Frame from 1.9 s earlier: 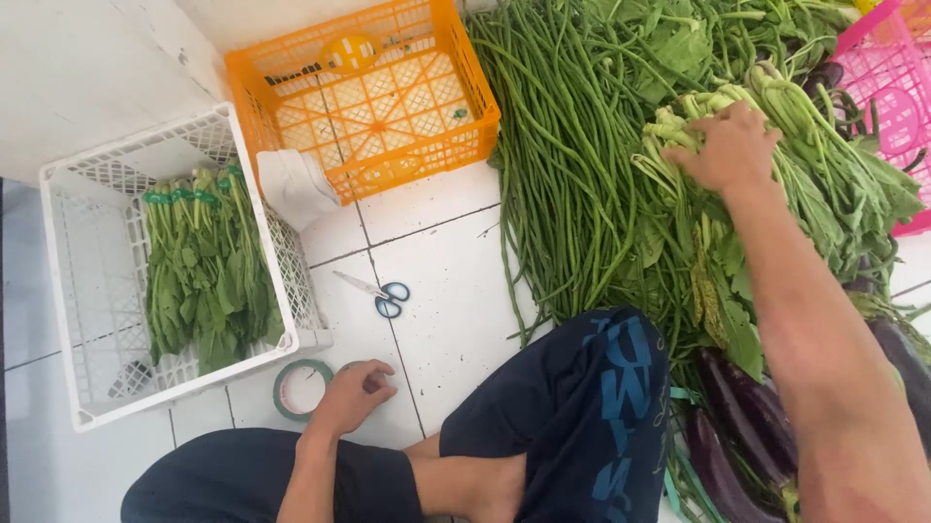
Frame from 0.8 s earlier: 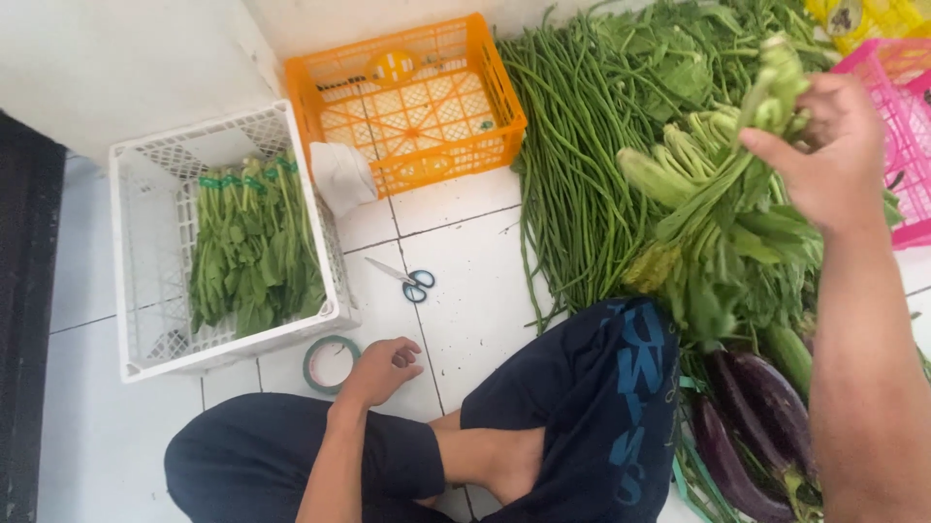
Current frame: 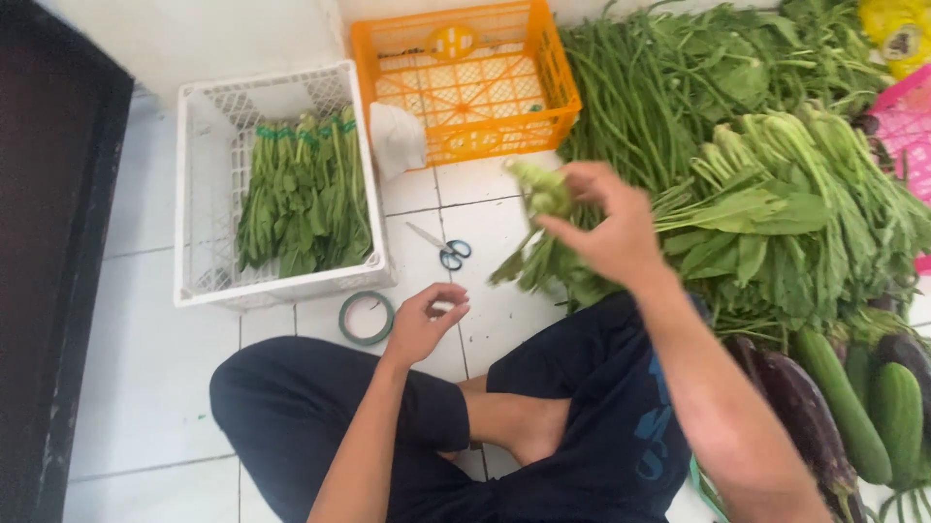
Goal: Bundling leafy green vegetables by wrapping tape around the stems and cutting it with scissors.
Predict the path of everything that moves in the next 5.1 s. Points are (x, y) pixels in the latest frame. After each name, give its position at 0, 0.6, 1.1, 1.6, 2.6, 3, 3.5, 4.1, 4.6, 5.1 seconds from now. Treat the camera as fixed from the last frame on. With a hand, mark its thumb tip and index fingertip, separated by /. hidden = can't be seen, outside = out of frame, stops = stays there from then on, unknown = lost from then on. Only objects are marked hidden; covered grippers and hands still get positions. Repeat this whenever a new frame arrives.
bunch of leafy greens with a yellowed leaf: (550, 232) (483, 286) (474, 268) (453, 288) (461, 286) (463, 284) (469, 279) (484, 271) (559, 186) (542, 246)
stalk of broad light green leaves: (727, 215) (727, 215) (727, 215) (722, 217) (748, 209) outside (780, 194) hidden hidden hidden
left hand: (467, 309)/(464, 292) (487, 229)/(486, 196) (455, 232)/(434, 193) (406, 287)/(394, 266) (410, 286)/(403, 262) (414, 284)/(407, 258) (413, 281)/(406, 255) (438, 262)/(428, 238) (502, 203)/(485, 175) (465, 274)/(453, 254)
right hand: (536, 217)/(556, 170) (511, 229)/(500, 231) (557, 208)/(547, 189) (640, 215)/(638, 200) (725, 207)/(727, 202) (916, 139)/(925, 138) (793, 159)/(820, 146) (715, 182)/(743, 148) (535, 247)/(546, 233) (543, 291)/(541, 276)

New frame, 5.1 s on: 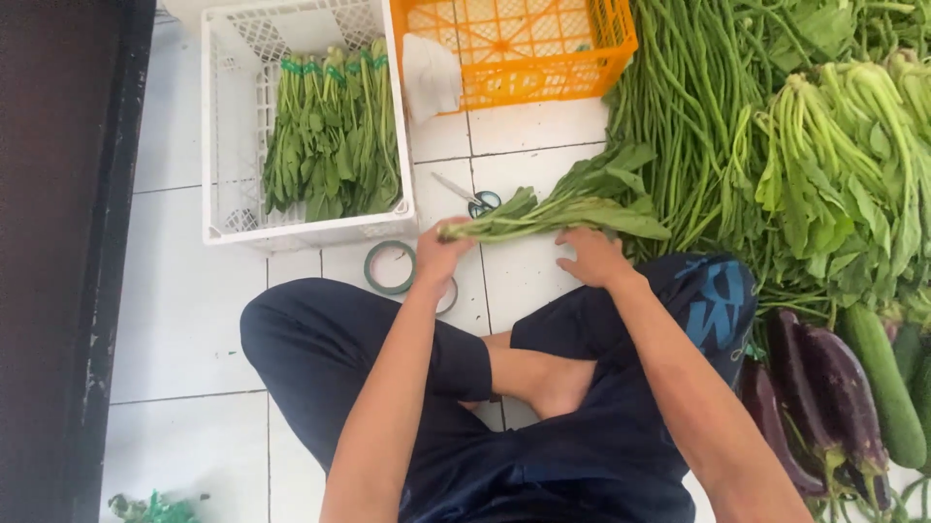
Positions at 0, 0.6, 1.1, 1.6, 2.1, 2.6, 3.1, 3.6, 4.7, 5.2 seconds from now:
bunch of leafy greens with a yellowed leaf: (560, 211) (560, 212) (563, 207) (560, 208) (559, 210) (605, 167) (587, 213) (590, 214) (587, 211) (593, 215)
left hand: (477, 239)/(466, 217) (453, 259)/(454, 240) (477, 244)/(465, 219) (482, 243)/(480, 225) (478, 232)/(480, 213) (497, 231)/(490, 208) (482, 240)/(483, 227) (489, 246)/(490, 237) (481, 237)/(485, 233) (476, 230)/(480, 229)
right hand: (558, 258)/(557, 242) (544, 236)/(536, 226) (483, 237)/(479, 218) (480, 245)/(479, 227) (524, 232)/(525, 202) (593, 197)/(575, 153) (508, 236)/(503, 212) (501, 239)/(497, 224) (496, 237)/(492, 226) (496, 242)/(491, 231)

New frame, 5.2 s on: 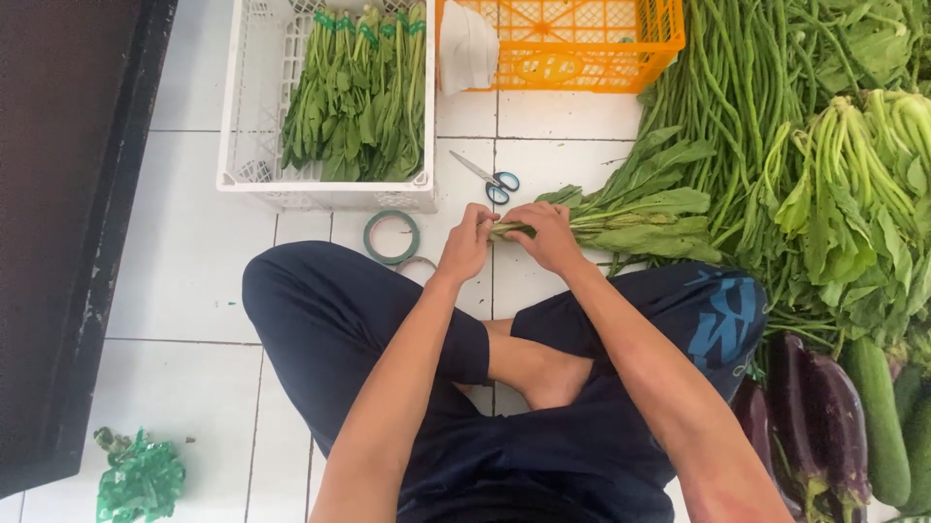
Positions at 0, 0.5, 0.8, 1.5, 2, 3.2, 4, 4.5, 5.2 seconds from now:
left hand: (488, 219)/(492, 218) (502, 237)/(499, 222) (498, 237)/(499, 223) (496, 238)/(498, 223) (496, 240)/(498, 225) (494, 239)/(498, 225) (492, 241)/(493, 224) (480, 235)/(485, 221) (482, 229)/(487, 220)
right hand: (506, 234)/(503, 223) (518, 225)/(518, 217) (540, 221)/(537, 216) (555, 228)/(563, 214) (598, 239)/(594, 222) (551, 236)/(545, 212) (542, 247)/(537, 212) (501, 241)/(500, 221) (497, 234)/(495, 219)

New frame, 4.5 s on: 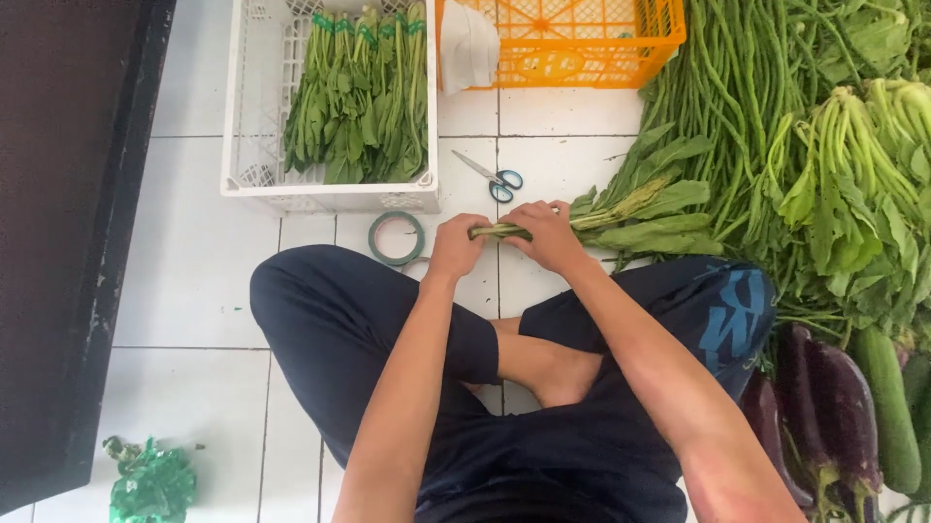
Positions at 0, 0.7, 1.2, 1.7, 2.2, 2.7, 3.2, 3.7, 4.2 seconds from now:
bunch of leafy greens with a yellowed leaf: (599, 222) (608, 209) stops
thin roll of green printed tape: (417, 272) (417, 272) (417, 272) (417, 272) (429, 275) (457, 225) (500, 225) (503, 225) (511, 220)
left hand: (484, 236)/(488, 222) (485, 230)/(491, 221) (484, 229)/(490, 220) (488, 235)/(490, 224) (428, 267)/(436, 256) (444, 209)/(450, 204) (480, 207)/(484, 202) (488, 212)/(485, 198) (487, 210)/(492, 194)
right hand: (504, 241)/(503, 222) (501, 235)/(498, 220) (501, 236)/(498, 222) (497, 242)/(494, 221) (514, 242)/(509, 206) (558, 228)/(565, 204) (509, 257)/(521, 216) (517, 251)/(523, 213) (526, 243)/(534, 205)

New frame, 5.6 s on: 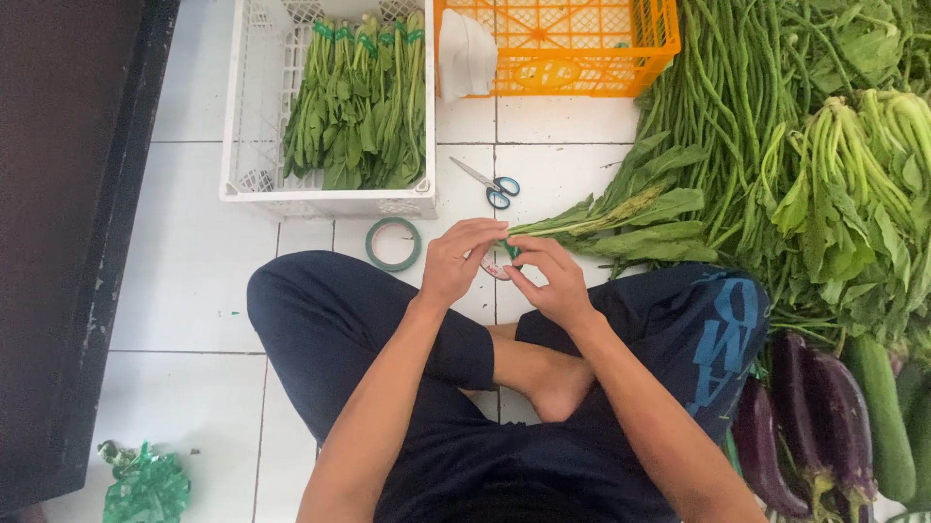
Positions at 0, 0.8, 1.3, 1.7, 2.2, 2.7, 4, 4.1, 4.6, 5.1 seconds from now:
left hand: (493, 234)/(507, 230) (498, 239)/(512, 237) (500, 238)/(514, 235) (523, 305)/(516, 227) (514, 293)/(516, 235) (514, 293)/(512, 238) (503, 289)/(506, 234) stops
right hand: (507, 264)/(514, 262) (512, 262)/(517, 266) (512, 258)/(523, 265) (521, 246)/(526, 249) (516, 259)/(520, 258) (517, 259)/(521, 251) (508, 271)/(512, 260) (506, 270)/(512, 265) (508, 266)/(514, 260) (519, 258)/(513, 242)

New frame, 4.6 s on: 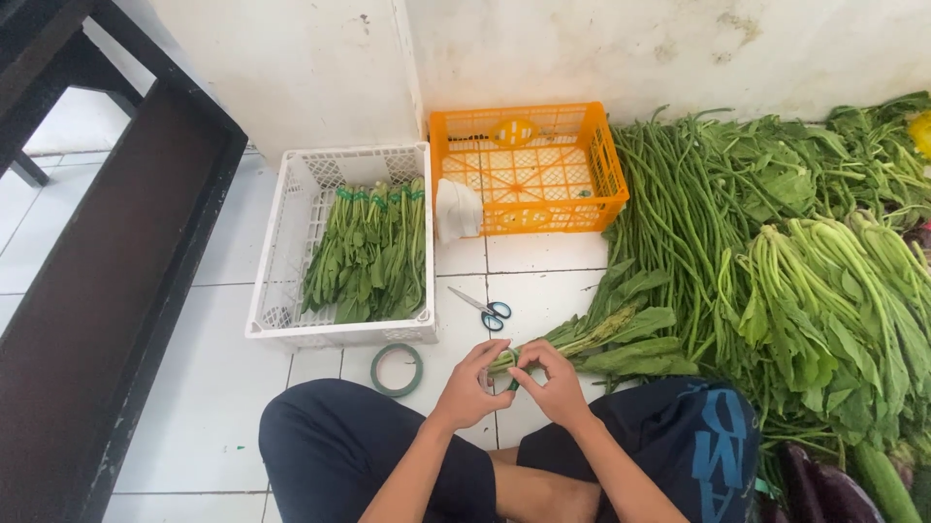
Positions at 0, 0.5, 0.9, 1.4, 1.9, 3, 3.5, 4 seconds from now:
thin roll of green printed tape: (500, 372) (502, 370) (501, 370) (500, 370) (498, 367) (520, 349) (516, 342) (499, 343)
left hand: (510, 396)/(509, 344) (507, 395)/(505, 343) (508, 394)/(506, 343) (508, 393)/(506, 344) (505, 391)/(505, 336) (512, 374)/(519, 362) (510, 363)/(518, 367) (506, 354)/(510, 362)
right hand: (514, 375)/(519, 369) (523, 367)/(516, 352) (524, 359)/(517, 353) (521, 361)/(522, 356) (525, 368)/(529, 357) (545, 326)/(538, 308) (539, 319)/(536, 316) (529, 318)/(527, 322)

